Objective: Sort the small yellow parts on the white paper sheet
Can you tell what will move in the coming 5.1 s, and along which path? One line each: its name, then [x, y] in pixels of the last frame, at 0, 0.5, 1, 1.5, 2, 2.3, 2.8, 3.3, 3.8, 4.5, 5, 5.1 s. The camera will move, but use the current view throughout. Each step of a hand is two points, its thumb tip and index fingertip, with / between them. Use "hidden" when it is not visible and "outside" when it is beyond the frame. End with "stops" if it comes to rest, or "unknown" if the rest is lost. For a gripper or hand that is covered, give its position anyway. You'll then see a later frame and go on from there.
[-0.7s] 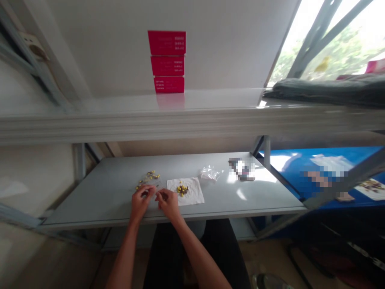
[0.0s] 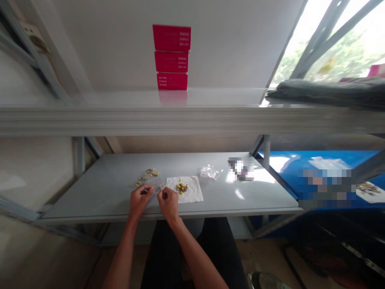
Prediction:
small clear plastic bag: [157, 188] [161, 184] [175, 181] [178, 181] [204, 172] hidden hidden hidden hidden hidden hidden hidden
small clear plastic bag: hidden hidden hidden hidden hidden [152, 182] [158, 187] [159, 187] [159, 186] [170, 179] [177, 179] [177, 179]
left hand: [154, 188]/[153, 191] [157, 185]/[157, 178] [169, 177]/[167, 172] [171, 174]/[170, 170] [157, 184]/[158, 185] [153, 182]/[153, 183] [159, 188]/[161, 190] [160, 192]/[161, 193] [156, 188]/[157, 191] [167, 178]/[162, 171] [171, 172]/[169, 167] [170, 172]/[167, 166]
right hand: [161, 193]/[162, 198] [170, 179]/[168, 181] [183, 180]/[184, 178] [186, 180]/[184, 182] [210, 172]/[212, 174] [201, 176]/[200, 182] [161, 188]/[159, 192] [162, 188]/[163, 197] [165, 192]/[163, 190] [181, 179]/[177, 176] [186, 179]/[183, 179] [186, 178]/[183, 179]

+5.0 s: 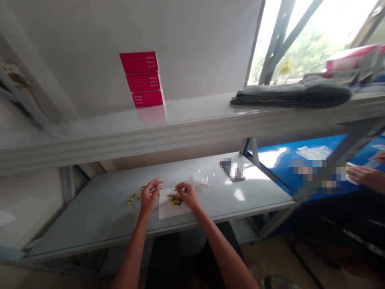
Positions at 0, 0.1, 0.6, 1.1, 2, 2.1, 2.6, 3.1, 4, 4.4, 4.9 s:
small clear plastic bag: [170, 190] [169, 190] [171, 188] [196, 180] hidden hidden hidden hidden hidden hidden hidden
small clear plastic bag: hidden hidden hidden [149, 197] [151, 201] [150, 202] [149, 204] [147, 204] [169, 189] [173, 190] [181, 185]
left hand: [161, 184]/[159, 179] [160, 185]/[158, 178] [166, 190]/[163, 186] [150, 199]/[150, 200] [151, 205]/[153, 204] [152, 206]/[154, 206] [150, 205]/[151, 206] [140, 203]/[143, 202] [164, 187]/[160, 182] [166, 185]/[165, 180] [150, 201]/[154, 197]
right hand: [178, 189]/[175, 189] [178, 188]/[176, 189] [178, 187]/[177, 188] [200, 178]/[203, 179] [153, 199]/[152, 206] [153, 200]/[153, 207] [152, 201]/[152, 207] [155, 204]/[150, 201] [178, 188]/[175, 188] [179, 189]/[177, 187] [184, 183]/[183, 184]

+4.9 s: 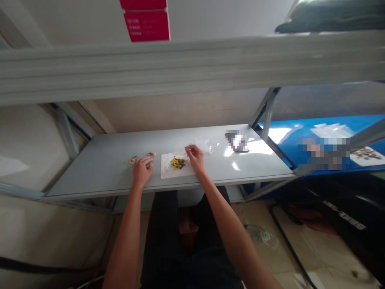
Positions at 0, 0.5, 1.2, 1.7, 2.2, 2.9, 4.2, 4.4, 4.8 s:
small clear plastic bag: hidden [145, 163] [157, 163] [159, 163] [157, 161] [158, 160] [177, 154] [176, 154] [186, 150]
left hand: [153, 162]/[156, 159] [145, 158]/[145, 158] [155, 164]/[155, 161] [160, 167]/[161, 169] [159, 166]/[160, 167] [153, 161]/[154, 155] [168, 152]/[166, 147] [170, 152]/[168, 149] [157, 156]/[158, 153]

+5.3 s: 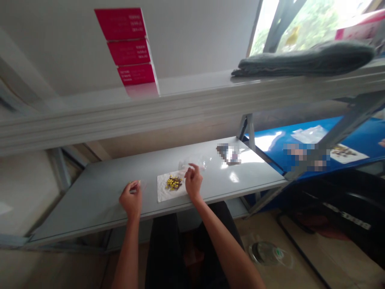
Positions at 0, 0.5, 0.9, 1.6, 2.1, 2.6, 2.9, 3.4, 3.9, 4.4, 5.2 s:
small clear plastic bag: [136, 189] [148, 188] [152, 188] [151, 189] [153, 189] [151, 188] [147, 184] [166, 173] [169, 175] [187, 165] hidden
small clear plastic bag: hidden [127, 188] [127, 188] [127, 188] [127, 188] [127, 188] [127, 188] [127, 188] [127, 188] [134, 188] [145, 188]
left hand: [139, 185]/[139, 183] [146, 187]/[146, 187] [153, 190]/[154, 195] [151, 189]/[152, 190] [152, 190]/[153, 190] [149, 190]/[149, 192] [143, 185]/[143, 180] [160, 175]/[157, 168] [160, 171]/[158, 163] [142, 187]/[142, 185] [146, 189]/[143, 187]
right hand: [188, 170]/[187, 166] [152, 190]/[150, 195] [155, 188]/[154, 194] [154, 190]/[150, 195] [155, 190]/[152, 195] [154, 190]/[155, 185] [155, 184]/[153, 181] [175, 173]/[174, 168] [176, 175]/[174, 175] [188, 164]/[188, 164] [148, 193]/[148, 191]

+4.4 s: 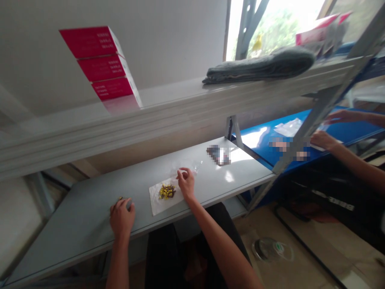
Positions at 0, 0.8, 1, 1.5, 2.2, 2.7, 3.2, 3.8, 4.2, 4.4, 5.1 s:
small clear plastic bag: [125, 203] [137, 201] [137, 201] [142, 200] [143, 200] [138, 202] [155, 186] [161, 182] [161, 183] [164, 182] hidden
left hand: [133, 201]/[134, 198] [137, 202]/[134, 201] [139, 203]/[137, 203] [142, 205]/[143, 203] [144, 205]/[144, 204] [131, 202]/[130, 196] [148, 189]/[144, 182] [148, 180]/[147, 176] [156, 186]/[154, 184] [153, 186]/[152, 183] [151, 199]/[154, 193]
right hand: [179, 171]/[179, 170] [139, 207]/[140, 204] [142, 207]/[142, 207] [140, 204]/[143, 205] [146, 202]/[145, 204] [148, 202]/[142, 197] [163, 185]/[159, 178] [172, 182]/[167, 181] [169, 182]/[167, 184] [170, 180]/[168, 181] [189, 167]/[187, 160]

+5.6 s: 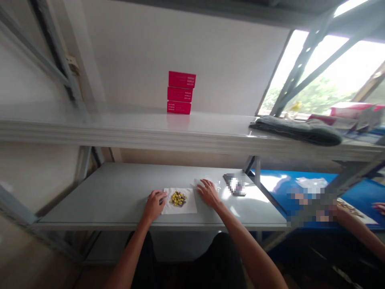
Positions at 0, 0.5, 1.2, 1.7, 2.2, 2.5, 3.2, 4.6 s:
left hand: [165, 200]/[169, 195] [164, 197]/[166, 193] [161, 197]/[159, 200] [160, 198]/[159, 200] [160, 199]/[159, 200] [160, 199]/[160, 200] [169, 193]/[170, 197] [170, 205]/[171, 204]
right hand: [200, 189]/[196, 187] [203, 194]/[198, 192] [216, 189]/[209, 194] [215, 190]/[209, 193] [214, 190]/[208, 193] [211, 190]/[204, 194] [180, 200]/[182, 203] [177, 205]/[174, 207]

